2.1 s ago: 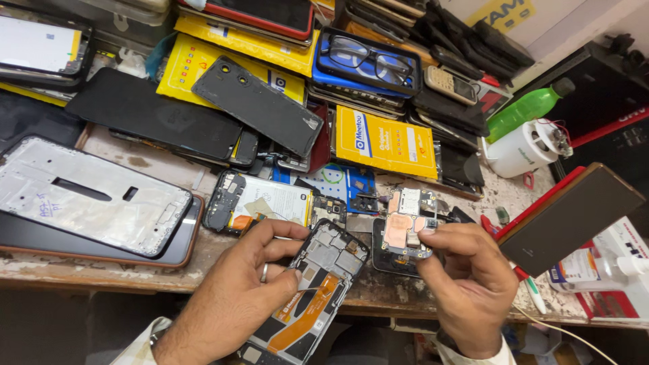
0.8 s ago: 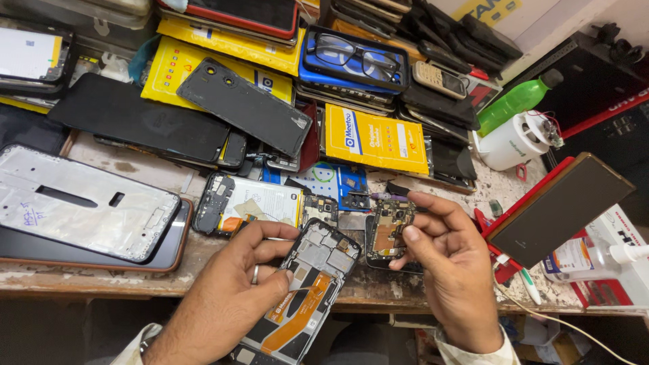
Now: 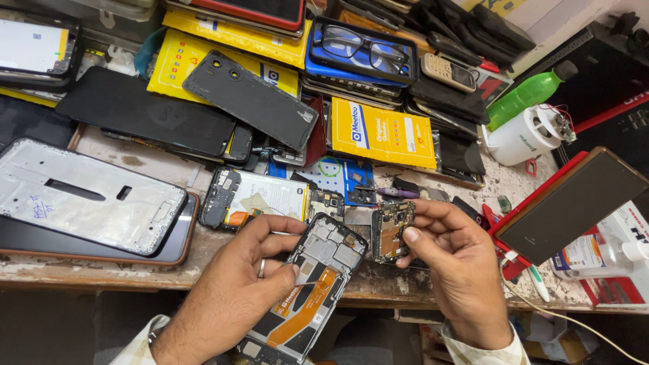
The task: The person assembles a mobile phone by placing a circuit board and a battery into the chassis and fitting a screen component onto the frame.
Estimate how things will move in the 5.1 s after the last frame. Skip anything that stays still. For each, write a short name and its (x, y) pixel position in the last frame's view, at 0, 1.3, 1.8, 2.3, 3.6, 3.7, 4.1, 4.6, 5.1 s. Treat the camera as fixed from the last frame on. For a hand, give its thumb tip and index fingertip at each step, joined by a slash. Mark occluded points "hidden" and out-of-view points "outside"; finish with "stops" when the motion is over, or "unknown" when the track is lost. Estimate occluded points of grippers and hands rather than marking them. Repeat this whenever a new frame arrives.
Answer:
circuit board with copper shield: (392, 231) (390, 232) (367, 238) (363, 239) (336, 247) (334, 246) (330, 244) (326, 244) (324, 243)
right hand: (413, 231)/(411, 204) (407, 232)/(407, 206) (385, 238)/(380, 211) (382, 239)/(374, 211) (355, 248)/(343, 221) (355, 246)/(342, 220) (347, 246)/(341, 216) (346, 254)/(329, 221) (340, 253)/(321, 217)

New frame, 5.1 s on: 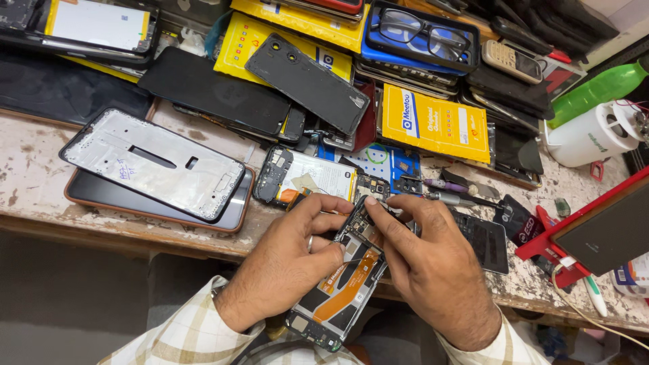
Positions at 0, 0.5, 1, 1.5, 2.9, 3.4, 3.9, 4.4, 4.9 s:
phone chassis with orange flex cable: (341, 274) (343, 275) (343, 275) (341, 275) (347, 271) (333, 282) (342, 272) (342, 271) (336, 244)
circuit board with copper shield: (369, 227) (374, 230) (373, 228) (367, 228) (368, 222) (350, 234) (346, 226) (343, 222) (311, 200)
left hand: (339, 254)/(348, 212) (339, 255)/(350, 212) (340, 255)/(351, 212) (341, 254)/(352, 211) (341, 241)/(343, 202) (348, 242)/(342, 221) (343, 236)/(331, 215) (339, 235)/(326, 216) (315, 210)/(299, 203)
right hand: (384, 239)/(369, 202) (395, 239)/(373, 204) (395, 237)/(374, 203) (383, 238)/(371, 202) (392, 242)/(388, 208) (379, 245)/(371, 217) (363, 264)/(378, 207) (357, 241)/(369, 205) (357, 257)/(387, 243)

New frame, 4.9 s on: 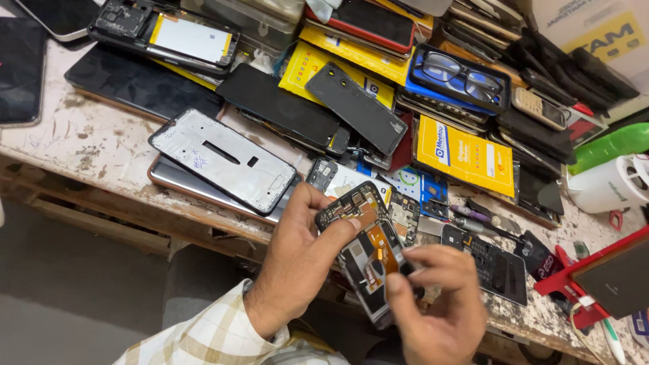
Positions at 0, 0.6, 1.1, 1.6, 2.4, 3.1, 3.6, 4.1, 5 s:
phone chassis with orange flex cable: (370, 253) (386, 253) (386, 253) (388, 253) (383, 246) (292, 220) (236, 207) (238, 205) (243, 214)
circuit board with copper shield: (351, 211) (368, 220) (368, 221) (370, 220) (368, 216) (259, 194) (197, 189) (197, 189) (206, 197)
phone battery with yellow edges: (191, 39) (191, 39) (191, 39) (191, 39) (191, 39) (191, 39) (200, 41) (202, 50) (217, 36)
left hand: (355, 220)/(339, 212) (371, 232)/(354, 222) (371, 230)/(354, 220) (374, 228)/(356, 216) (371, 227)/(356, 217) (259, 210)/(250, 197) (198, 199)/(188, 188) (195, 200)/(187, 191) (205, 204)/(194, 196)
right hand: (389, 267)/(419, 256) (374, 263)/(384, 251) (376, 265)/(380, 248) (379, 264)/(381, 247) (379, 273)/(375, 250) (293, 88)/(290, 74) (208, 57)/(214, 32) (212, 68)/(214, 29) (210, 29)/(226, 22)

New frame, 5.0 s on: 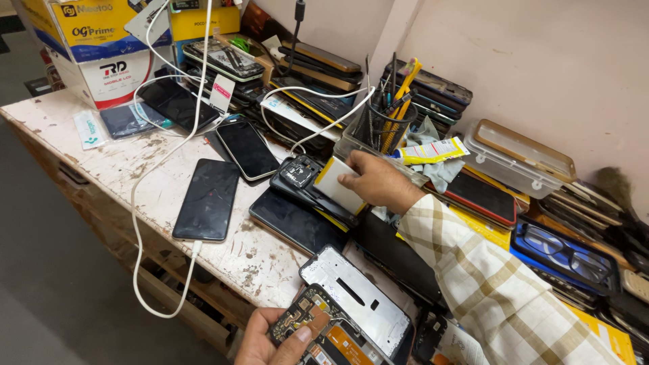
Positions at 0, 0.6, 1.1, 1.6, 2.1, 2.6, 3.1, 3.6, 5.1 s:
phone chassis with orange flex cable: (333, 342) (358, 351) outside outside outside outside outside outside outside
circuit board with copper shield: (302, 315) (323, 319) (411, 355) outside outside outside outside outside outside
phone battery with yellow edges: (343, 185) (467, 217) outside outside outside outside outside outside outside
left hand: (302, 325)/(291, 311) (323, 333)/(315, 311) outside/(403, 349) outside outside outside outside outside outside
right hand: (338, 179)/(349, 173) (502, 210)/(457, 189) outside outside outside outside outside outside outside

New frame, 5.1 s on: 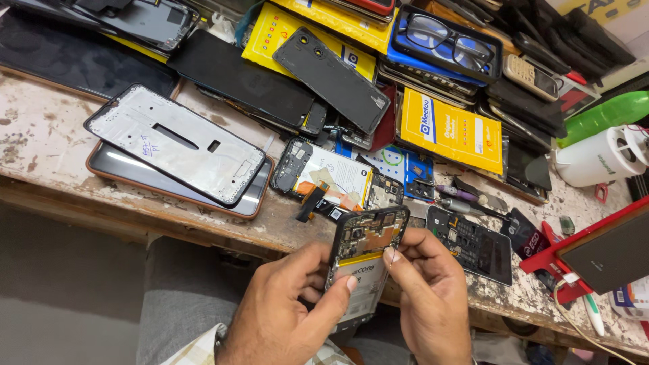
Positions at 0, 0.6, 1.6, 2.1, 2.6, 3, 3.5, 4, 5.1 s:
phone chassis with orange flex cable: (360, 270) (362, 270) (357, 278) (352, 281) (352, 282) (355, 281) (356, 281) (353, 281) (352, 291)
circuit board with copper shield: (370, 232) (372, 232) (365, 232) (364, 241) (366, 241) (368, 241) (368, 240) (366, 239) (369, 253)
phone battery with yellow edges: (359, 287) (359, 286) (351, 298) (346, 302) (346, 301) (349, 300) (350, 300) (346, 301) (340, 314)
left hand: (349, 285)/(345, 268) (348, 284)/(345, 262) (349, 284)/(348, 252) (344, 265)/(344, 249) (346, 267)/(346, 250) (347, 268)/(345, 252) (347, 268)/(345, 250) (348, 265)/(343, 251) (351, 279)/(351, 274)
right hand: (392, 253)/(386, 237) (396, 251)/(390, 236) (385, 258)/(384, 240) (382, 270)/(411, 239) (383, 268)/(392, 260) (388, 270)/(405, 259) (389, 265)/(412, 250) (384, 262)/(408, 252) (370, 279)/(365, 240)

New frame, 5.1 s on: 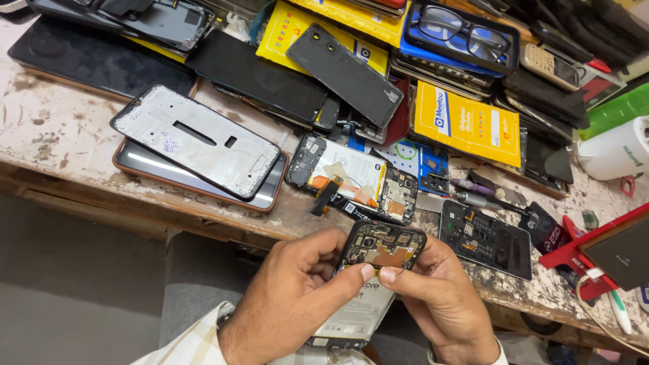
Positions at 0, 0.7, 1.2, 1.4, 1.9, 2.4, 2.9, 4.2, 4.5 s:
phone chassis with orange flex cable: (367, 284) (377, 268) (371, 275) (375, 271) (379, 274) (383, 278) (382, 281) (372, 289) (375, 281)
circuit board with copper shield: (383, 246) (403, 228) (411, 244) (422, 251) (431, 263) (433, 269) (433, 273) (408, 237) hidden
phone battery with yellow edges: (356, 306) (364, 287) (358, 293) (358, 285) (361, 285) (367, 288) (366, 291) hidden hidden
left hand: (367, 272)/(366, 267) (361, 280)/(367, 259) (359, 284)/(364, 266) (360, 285)/(366, 256) (361, 271)/(369, 265) (360, 278)/(370, 270) (358, 280)/(368, 274) (351, 310)/(394, 272) (356, 305)/(389, 262)
right hand: (384, 272)/(379, 234) (399, 253)/(391, 222) (400, 267)/(396, 246) (407, 271)/(408, 250) (413, 278)/(421, 259) (413, 282)/(422, 261) (411, 286)/(422, 267) (393, 265)/(443, 223) (393, 270)/(405, 260)

